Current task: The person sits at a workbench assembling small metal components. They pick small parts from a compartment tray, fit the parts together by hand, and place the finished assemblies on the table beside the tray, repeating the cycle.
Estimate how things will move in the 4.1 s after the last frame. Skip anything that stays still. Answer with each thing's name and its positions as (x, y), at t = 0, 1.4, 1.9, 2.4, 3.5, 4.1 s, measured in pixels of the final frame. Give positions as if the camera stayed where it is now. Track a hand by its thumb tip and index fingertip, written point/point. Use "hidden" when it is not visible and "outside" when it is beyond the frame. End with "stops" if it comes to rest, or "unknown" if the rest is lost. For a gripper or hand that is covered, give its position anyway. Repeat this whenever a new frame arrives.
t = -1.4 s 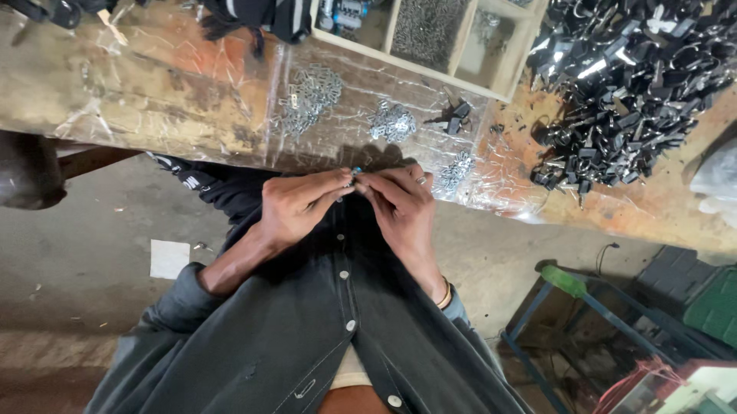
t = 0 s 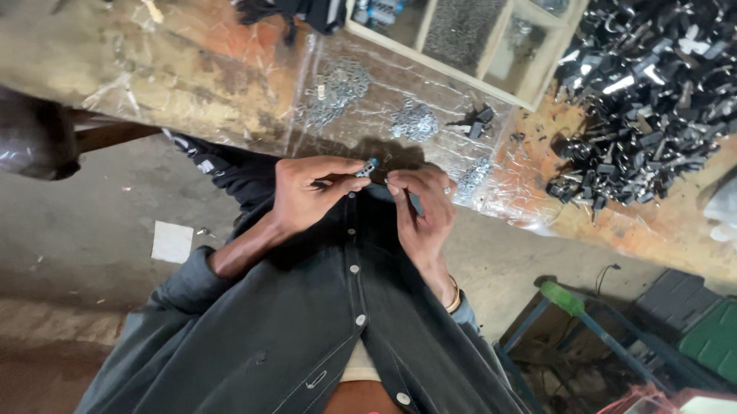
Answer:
small metal lock cylinder with blue end: (366, 169) (360, 166) (371, 170) (363, 168) (377, 186) (379, 180)
left hand: (358, 178)/(357, 163) (351, 177)/(352, 161) (356, 186)/(359, 171) (350, 178)/(354, 163) (361, 198)/(363, 188) (365, 191)/(368, 176)
right hand: (390, 184)/(396, 181) (385, 175)/(390, 168) (375, 183)/(399, 171) (387, 190)/(392, 178) (379, 201)/(387, 191) (396, 209)/(403, 205)

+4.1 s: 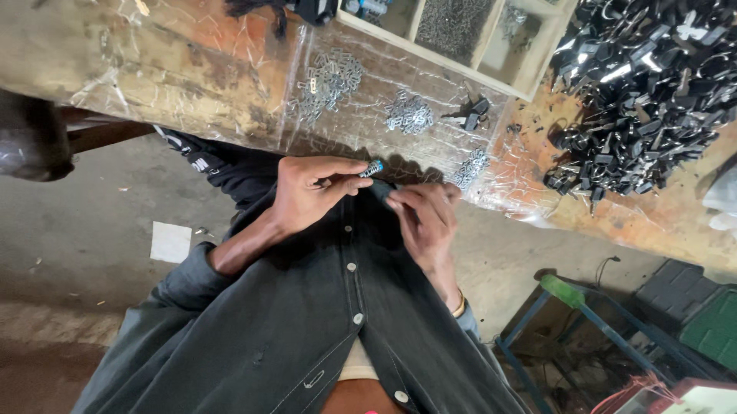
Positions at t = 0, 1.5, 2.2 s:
small metal lock cylinder with blue end: (372, 169) (379, 173) (380, 187)
left hand: (359, 181)/(361, 165) (367, 183)/(367, 167) (365, 206)/(380, 194)
right hand: (390, 198)/(397, 194) (414, 187)/(417, 178) (376, 204)/(390, 185)

